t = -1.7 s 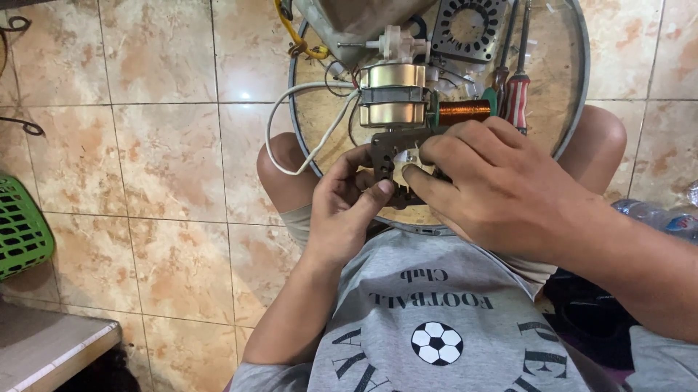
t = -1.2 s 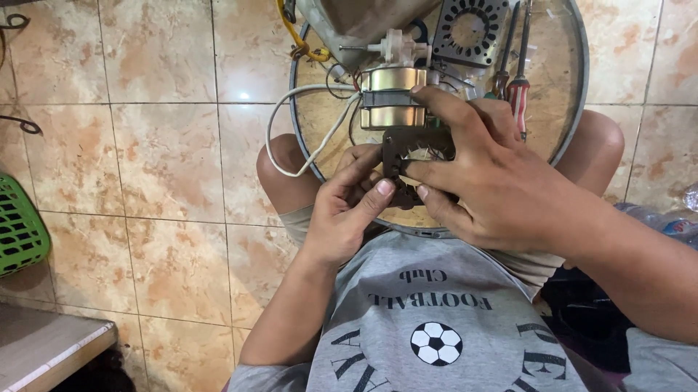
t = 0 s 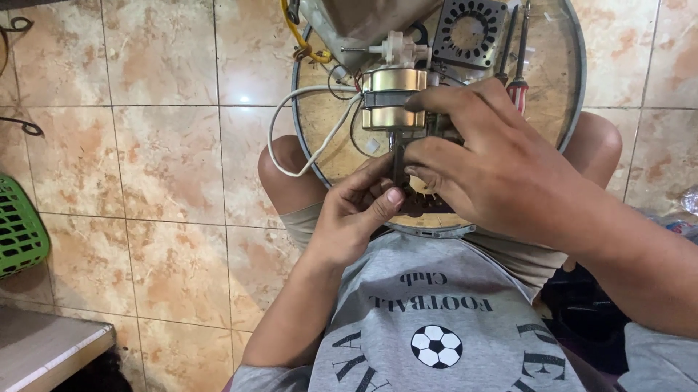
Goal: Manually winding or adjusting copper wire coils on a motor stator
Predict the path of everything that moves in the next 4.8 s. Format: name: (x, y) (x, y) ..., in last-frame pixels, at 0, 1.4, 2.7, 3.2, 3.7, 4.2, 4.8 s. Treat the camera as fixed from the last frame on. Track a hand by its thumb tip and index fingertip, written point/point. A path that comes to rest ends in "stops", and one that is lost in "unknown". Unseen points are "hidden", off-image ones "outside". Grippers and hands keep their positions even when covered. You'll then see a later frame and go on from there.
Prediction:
dark brown square stator core: (425, 177) (415, 172) (425, 175) (431, 190) (431, 191) (416, 182) (418, 175)
left hand: (396, 199)/(400, 159) (380, 186)/(381, 150) (392, 191)/(396, 152) (392, 198)/(404, 166) (408, 213)/(401, 159) (388, 201)/(384, 152) (388, 194)/(388, 147)
right hand: (425, 168)/(419, 154) (426, 207)/(403, 167) (422, 156)/(415, 149) (418, 175)/(423, 153) (424, 182)/(416, 165) (448, 193)/(416, 178) (427, 206)/(419, 179)

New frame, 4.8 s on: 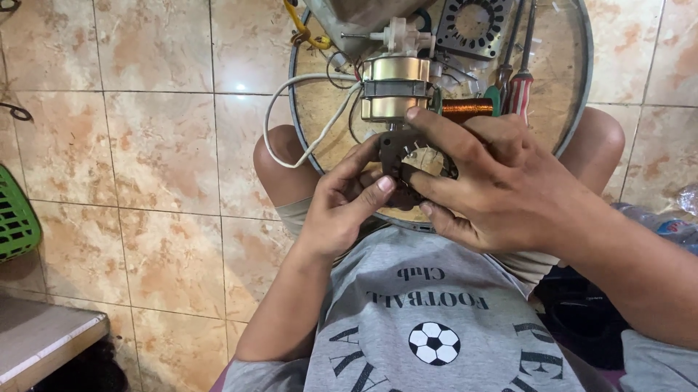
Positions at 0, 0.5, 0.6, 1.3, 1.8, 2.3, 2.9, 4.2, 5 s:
dark brown square stator core: (419, 169) (419, 163) (415, 158) (423, 162) (417, 150) (424, 168) (431, 186) (412, 175) (409, 170)
left hand: (387, 187)/(388, 139) (385, 183)/(382, 137) (383, 180)/(379, 133) (390, 179)/(390, 133) (389, 179)/(382, 126) (392, 186)/(394, 137) (394, 193)/(406, 147) (383, 191)/(381, 138) (385, 193)/(379, 139)
right hand: (427, 201)/(419, 172) (436, 188)/(421, 154) (440, 174)/(427, 139) (426, 164)/(404, 160) (425, 198)/(416, 183) (430, 158)/(414, 147) (415, 164)/(418, 129) (443, 184)/(421, 173) (444, 188)/(417, 177)

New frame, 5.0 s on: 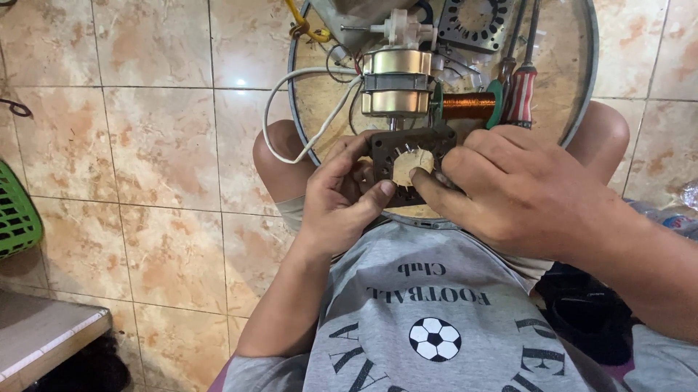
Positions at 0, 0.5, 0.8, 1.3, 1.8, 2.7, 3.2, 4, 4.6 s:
dark brown square stator core: (412, 168) (411, 162) (410, 161) (417, 170) (415, 172) (411, 170) (411, 172) (414, 159) (422, 153)
right hand: (447, 187)/(420, 175) (439, 184)/(417, 171) (442, 171)/(427, 170) (439, 175)/(417, 161) (439, 182)/(409, 170) (430, 208)/(399, 171) (423, 211)/(405, 170) (427, 185)/(424, 164) (424, 190)/(411, 173)

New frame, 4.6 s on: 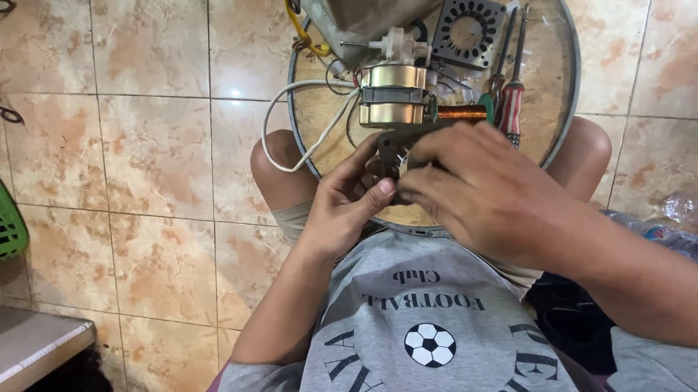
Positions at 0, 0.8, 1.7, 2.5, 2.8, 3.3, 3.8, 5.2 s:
dark brown square stator core: (418, 162) (425, 184) (414, 178) (417, 169) (417, 166) (428, 179) (428, 183) (418, 168)
left hand: (388, 189)/(384, 139) (400, 212)/(403, 153) (382, 197)/(382, 145) (386, 192)/(382, 143) (389, 189)/(383, 140) (397, 198)/(404, 149) (404, 207)/(403, 151) (388, 192)/(386, 141)
right hand: (420, 198)/(407, 181) (412, 174)/(410, 158) (429, 206)/(409, 169) (436, 179)/(436, 162) (423, 210)/(425, 194) (418, 182)/(406, 174) (410, 183)/(415, 169) (440, 175)/(442, 158)

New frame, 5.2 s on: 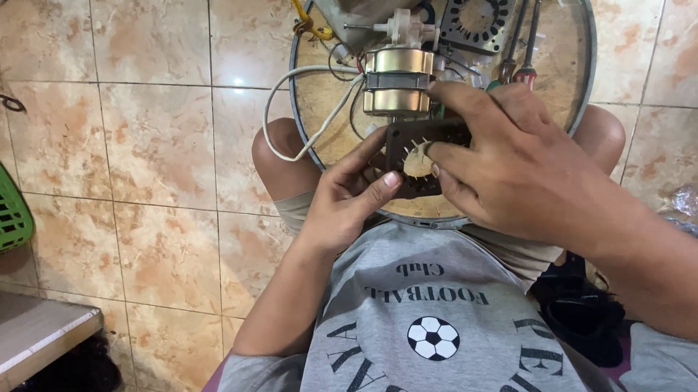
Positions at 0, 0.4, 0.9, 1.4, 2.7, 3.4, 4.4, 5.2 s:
dark brown square stator core: (423, 159) (425, 153) (438, 175) (440, 180) (432, 176) (423, 170) (425, 155) (434, 172)
left hand: (392, 184)/(390, 132) (394, 178)/(390, 129) (401, 191)/(409, 142) (387, 183)/(401, 148) (408, 191)/(402, 148) (395, 183)/(394, 139) (397, 179)/(394, 132) (404, 190)/(406, 143)
right hand: (446, 166)/(448, 149) (436, 202)/(413, 186) (420, 157)/(431, 135) (420, 163)/(423, 142) (434, 163)/(428, 150) (444, 199)/(417, 160) (422, 192)/(424, 170) (423, 148)/(431, 128)

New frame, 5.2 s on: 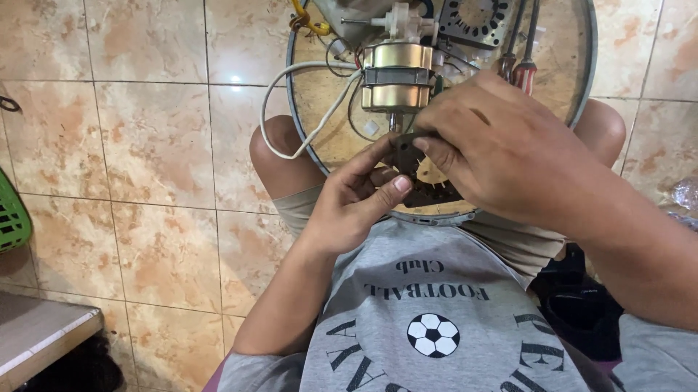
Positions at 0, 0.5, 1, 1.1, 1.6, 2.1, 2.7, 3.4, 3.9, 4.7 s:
dark brown square stator core: (432, 169) (428, 172) (419, 159) (416, 159) (408, 154) (415, 155) (416, 149) (426, 167) (431, 176) (435, 180)
left hand: (402, 187)/(404, 140) (404, 183)/(400, 136) (391, 177)/(386, 126) (391, 175)/(386, 126) (384, 172)/(376, 122) (388, 173)/(383, 125) (390, 171)/(381, 120) (399, 185)/(399, 135) (400, 184)/(406, 149) (411, 195)/(403, 151)
right hand: (421, 145)/(429, 124) (425, 143)/(423, 133) (442, 181)/(420, 153) (433, 189)/(416, 154) (432, 181)/(414, 145) (415, 179)/(414, 153) (431, 190)/(425, 177) (428, 149)/(411, 126) (421, 161)/(413, 145) (423, 163)/(412, 142)

